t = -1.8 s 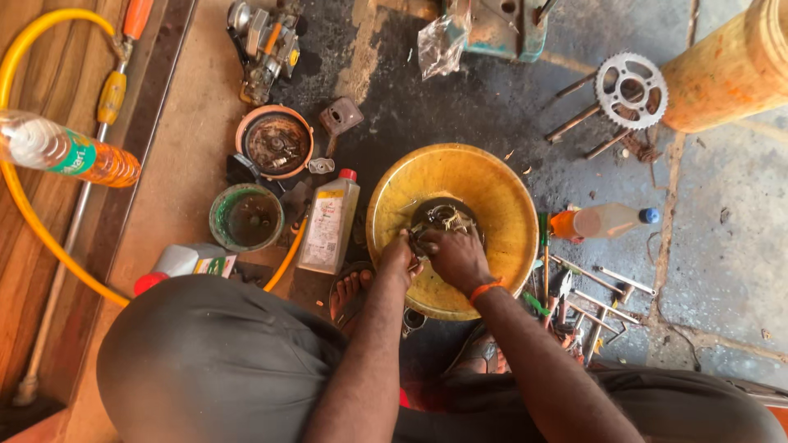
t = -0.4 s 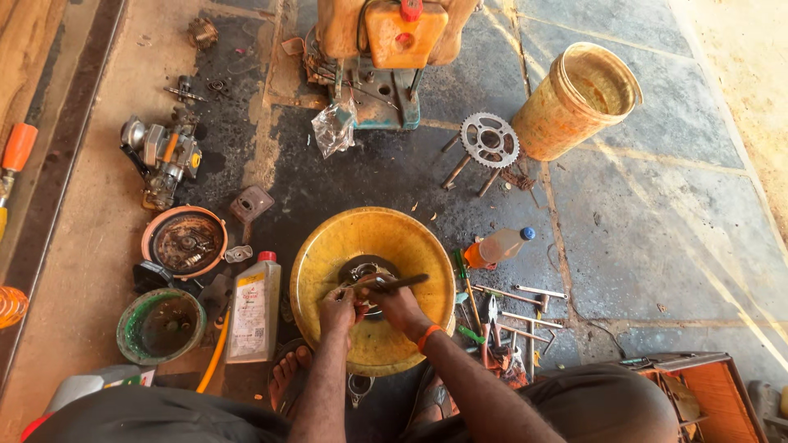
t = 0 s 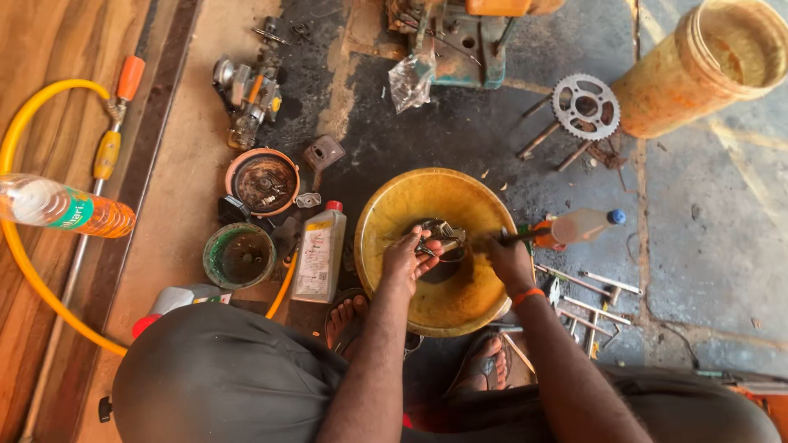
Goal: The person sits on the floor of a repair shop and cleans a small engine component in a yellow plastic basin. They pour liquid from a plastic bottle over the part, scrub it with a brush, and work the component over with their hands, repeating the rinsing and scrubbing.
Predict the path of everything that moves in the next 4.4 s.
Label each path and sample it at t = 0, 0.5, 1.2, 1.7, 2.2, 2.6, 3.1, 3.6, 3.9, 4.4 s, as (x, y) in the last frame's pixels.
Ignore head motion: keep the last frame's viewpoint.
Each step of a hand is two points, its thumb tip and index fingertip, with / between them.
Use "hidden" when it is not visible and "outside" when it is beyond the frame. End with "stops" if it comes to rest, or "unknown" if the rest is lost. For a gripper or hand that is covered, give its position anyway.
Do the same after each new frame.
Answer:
engine crankcase with ignition coil and wire: (440, 241) (446, 235) (427, 234) (444, 239) (468, 246) (459, 244) (452, 240) (443, 241) (443, 242) (440, 236)
dark-handled cleaning brush: (502, 239) (491, 258) stops
blue-capped plastic bottle of orange liquid: (576, 228) (576, 228) (573, 225) (676, 156) (593, 217) (586, 229) (583, 216) (599, 208) (598, 210) (587, 206)
left hand: (420, 220)/(432, 227) (439, 211)/(450, 204) (422, 202)/(422, 210) (451, 209)/(437, 205) (474, 200)/(487, 204) (477, 218)/(483, 194) (466, 213)/(468, 194) (461, 220)/(451, 197) (459, 228)/(443, 194) (461, 214)/(440, 212)
right hand: (481, 231)/(478, 236) (552, 249)/(526, 247) (597, 214)/(540, 208) (664, 155)/(640, 137) (529, 225)/(538, 198) (535, 233)/(556, 199) (517, 228)/(538, 205) (533, 215)/(555, 192) (530, 216)/(554, 191) (526, 214)/(548, 189)

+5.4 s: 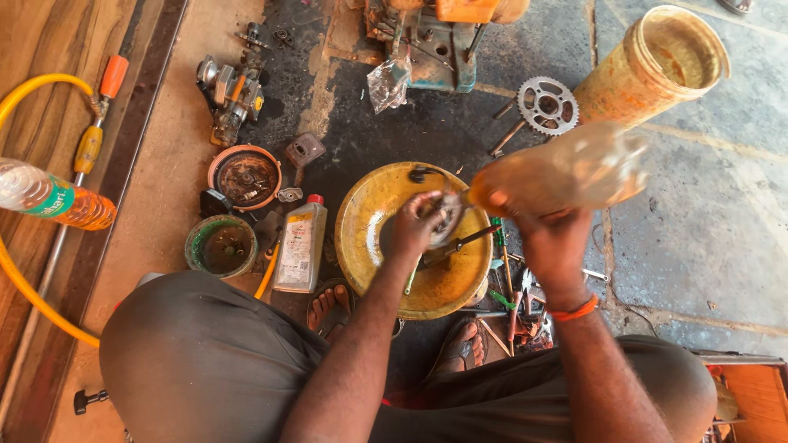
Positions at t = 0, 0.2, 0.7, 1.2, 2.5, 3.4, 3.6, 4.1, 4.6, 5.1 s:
engine crankcase with ignition coil and wire: (438, 218) (443, 218) (441, 219) (424, 222) (427, 227) (421, 223) (429, 228) (418, 227) (406, 227) (395, 244)
blue-capped plastic bottle of orange liquid: (560, 176) (566, 172) (594, 169) (566, 184) (606, 188) (592, 184) (614, 183) (553, 191) (559, 216) (573, 259)
left hand: (447, 212)/(436, 191) (462, 217)/(457, 194) (414, 177)/(413, 175) (399, 208)/(423, 203) (392, 186)/(453, 192) (385, 192)/(439, 195) (393, 189)/(455, 199) (403, 189)/(429, 199) (432, 219)/(382, 197) (412, 215)/(390, 216)
right hand: (498, 199)/(509, 175) (501, 196)/(516, 178) (530, 194)/(555, 173) (508, 206)/(528, 177) (533, 210)/(561, 180) (527, 200)/(548, 178) (548, 197)/(574, 172) (561, 179)/(545, 177) (550, 194)/(544, 217) (579, 244)/(589, 241)

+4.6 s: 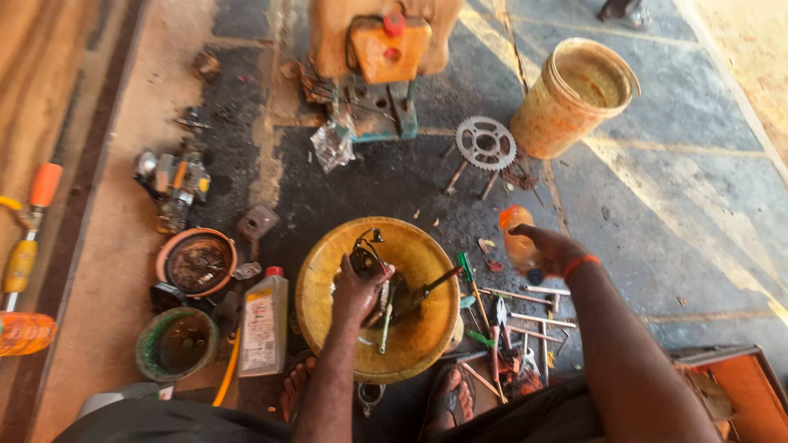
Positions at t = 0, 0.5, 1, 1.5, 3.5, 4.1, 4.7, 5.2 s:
engine crankcase with ignition coil and wire: (372, 281) (366, 297) (366, 259) (374, 313) hidden hidden hidden outside
blue-capped plastic bottle of orange liquid: (522, 240) (544, 272) (547, 259) stops
left hand: (396, 270)/(344, 254) (376, 267)/(356, 271) (351, 216)/(377, 221) (382, 264)/(376, 252) (113, 344)/(14, 408) (407, 230)/(378, 211) (372, 237)/(352, 230) (297, 298)/(293, 300)
right hand: (504, 225)/(505, 247) (545, 265)/(554, 260) (536, 238)/(568, 225) (569, 238)/(580, 217) unknown

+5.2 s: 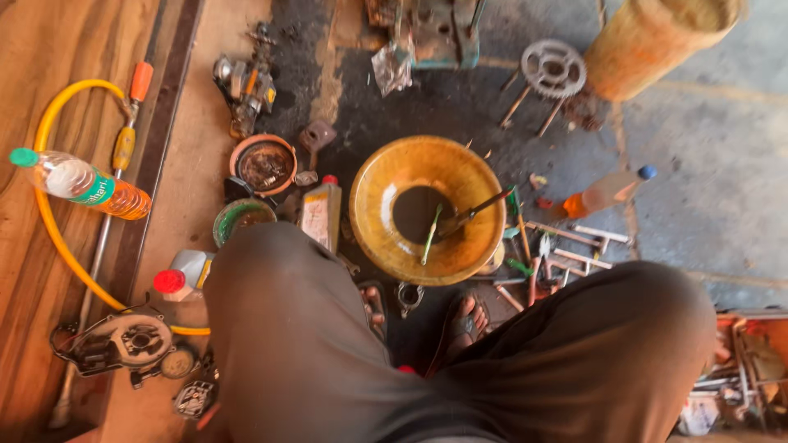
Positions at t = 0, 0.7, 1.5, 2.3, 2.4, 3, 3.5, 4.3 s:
small metal engine housing with black flange: (409, 295) (409, 295) (401, 320) (433, 204) (437, 203) (399, 186) (431, 194) (453, 223)
small green-handled scraper: (520, 267) (520, 267) (520, 267) (520, 267) (520, 267) (520, 267) (511, 247) (487, 188)
left hand: (353, 189)/(348, 196) (359, 80)/(356, 85) (431, 143)/(419, 147) (430, 162)/(435, 176) (432, 164)/(439, 177) (398, 148)/(410, 168) (420, 159)/(430, 173) (436, 186)/(445, 195)
right hand: (597, 249)/(586, 235) (452, 330)/(459, 323) (398, 338)/(395, 308) (488, 197)/(490, 183) (487, 199)/(488, 183) (551, 259)/(551, 251) (562, 254)/(552, 244) (499, 210)/(488, 200)

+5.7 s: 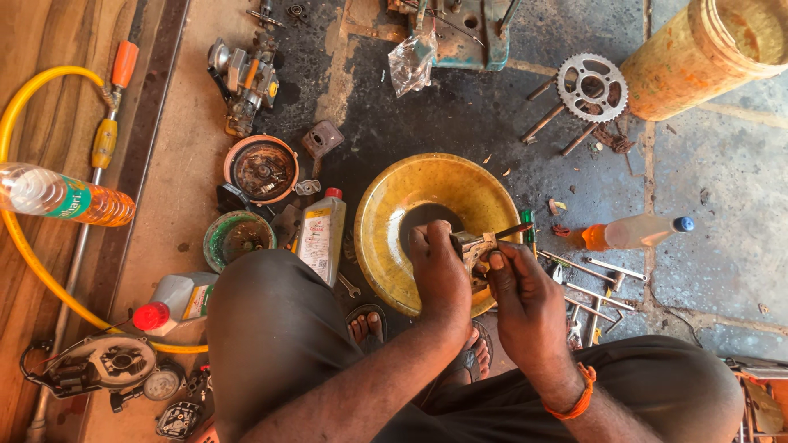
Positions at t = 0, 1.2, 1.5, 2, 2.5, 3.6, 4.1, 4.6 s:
small metal engine housing with black flange: (475, 260) (469, 257) (467, 260) (474, 255) (477, 250) (466, 259) (502, 273) (468, 234)
small green-handled scraper: (492, 246) (481, 243) (477, 248) (490, 246) (492, 241) (528, 243) (520, 257) hidden
left hand: (437, 222)/(451, 226) (427, 228)/(447, 237) (425, 230)/(443, 238) (437, 221)/(453, 231) (436, 218)/(452, 228) (445, 216)/(454, 227) (494, 224)/(499, 237) (463, 193)/(471, 209)
right hand: (492, 262)/(488, 256) (481, 259)/(482, 258) (480, 265)/(479, 261) (489, 256)/(489, 253) (487, 252)/(486, 254) (512, 260)/(510, 249) (514, 261)/(514, 242) (595, 228)/(597, 214)

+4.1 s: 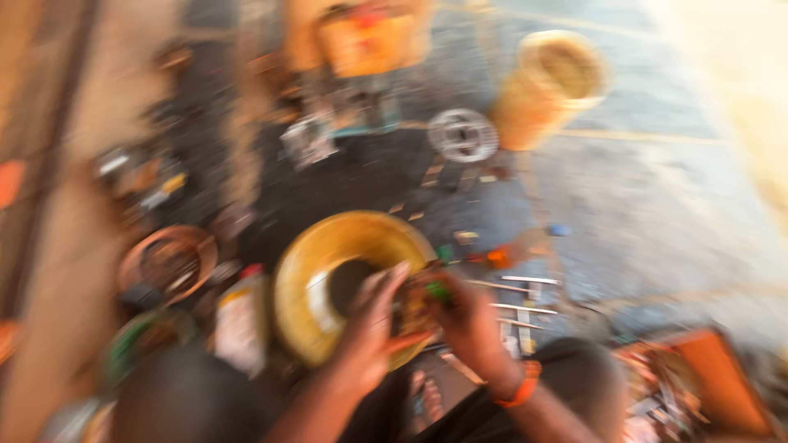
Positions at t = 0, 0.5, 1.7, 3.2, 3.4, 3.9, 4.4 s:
small metal engine housing with black flange: (412, 310) (377, 281) (386, 288) (388, 288) (388, 289) (394, 293) (393, 286)
small green-handled scraper: (436, 290) hidden (396, 277) (395, 277) (396, 280) (403, 285) (403, 275)
left hand: (394, 267)/(405, 277) (362, 246)/(376, 257) (348, 256)/(366, 278) (348, 259)/(370, 277) (346, 257)/(370, 278) (358, 251)/(381, 275) (356, 250)/(378, 274)
right hand: (420, 296)/(417, 279) (486, 250)/(485, 238) (398, 280)/(398, 287) (396, 283)/(398, 286) (396, 288)/(401, 291) (404, 292)/(410, 293) (406, 282)/(408, 287)

